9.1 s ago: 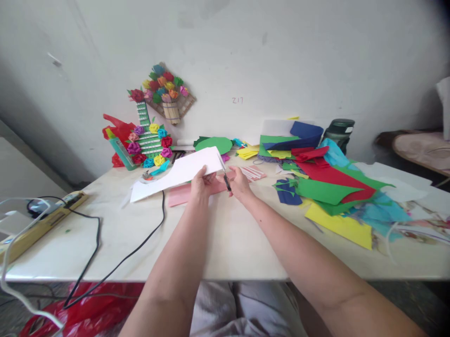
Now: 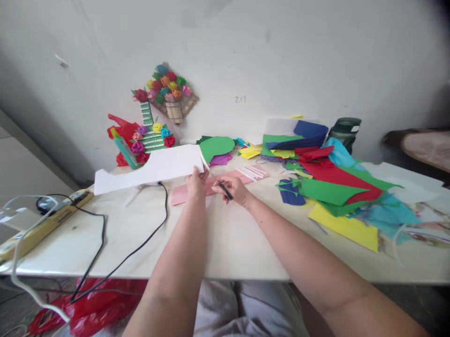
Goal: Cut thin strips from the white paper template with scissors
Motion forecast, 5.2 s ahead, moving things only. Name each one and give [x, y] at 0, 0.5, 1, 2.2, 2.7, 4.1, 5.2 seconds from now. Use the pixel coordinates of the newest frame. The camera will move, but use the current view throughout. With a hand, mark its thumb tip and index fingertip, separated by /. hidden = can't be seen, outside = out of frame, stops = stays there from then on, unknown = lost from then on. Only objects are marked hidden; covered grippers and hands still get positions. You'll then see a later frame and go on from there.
white paper template: [159, 167] [209, 147] [224, 140] [215, 136] [215, 134] [228, 142] [228, 142]
black-handled scissors: [224, 188] [259, 160] [252, 163] [246, 167] [247, 179] [243, 185] [242, 185]
left hand: [197, 165]/[198, 164] [222, 173]/[223, 169] [213, 161]/[219, 167] [205, 163]/[204, 168] [202, 162]/[201, 169] [208, 164]/[207, 168] [207, 165]/[205, 169]
right hand: [213, 190]/[215, 188] [248, 158]/[256, 159] [241, 165]/[247, 164] [240, 168]/[242, 172] [243, 185]/[250, 189] [236, 191]/[241, 193] [236, 191]/[243, 193]

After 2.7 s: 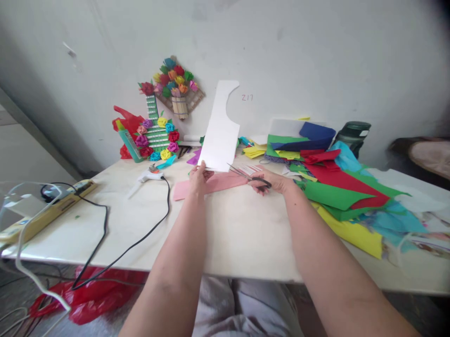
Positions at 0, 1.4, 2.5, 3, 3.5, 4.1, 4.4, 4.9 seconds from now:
white paper template: [221, 131] [233, 140] [233, 140] [233, 141] [233, 142] [234, 140] [233, 138] [232, 142]
right hand: [247, 184]/[253, 188] [239, 190]/[243, 192] stops

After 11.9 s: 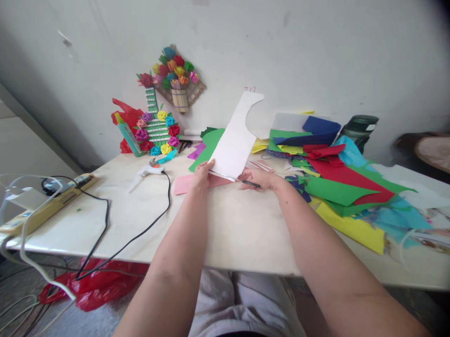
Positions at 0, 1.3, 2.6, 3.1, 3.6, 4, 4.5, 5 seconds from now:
white paper template: [236, 139] [237, 139] [210, 143] [212, 148] [215, 152] [219, 155] [218, 151] [218, 151]
thin white paper strip: hidden hidden [214, 200] [213, 193] [239, 168] [237, 171] [227, 168] [229, 167]
left hand: [217, 160]/[214, 163] [217, 160]/[215, 163] [201, 158]/[203, 158] [204, 155]/[205, 159] [206, 161]/[205, 158] [212, 154]/[215, 162] [225, 157]/[225, 164] [223, 157]/[225, 162]
right hand: [239, 189]/[237, 184] [237, 189]/[237, 187] [236, 178]/[236, 178] [221, 200]/[221, 200] [239, 170]/[239, 171] [236, 171]/[234, 170] [231, 175]/[232, 179] [233, 170]/[234, 174]

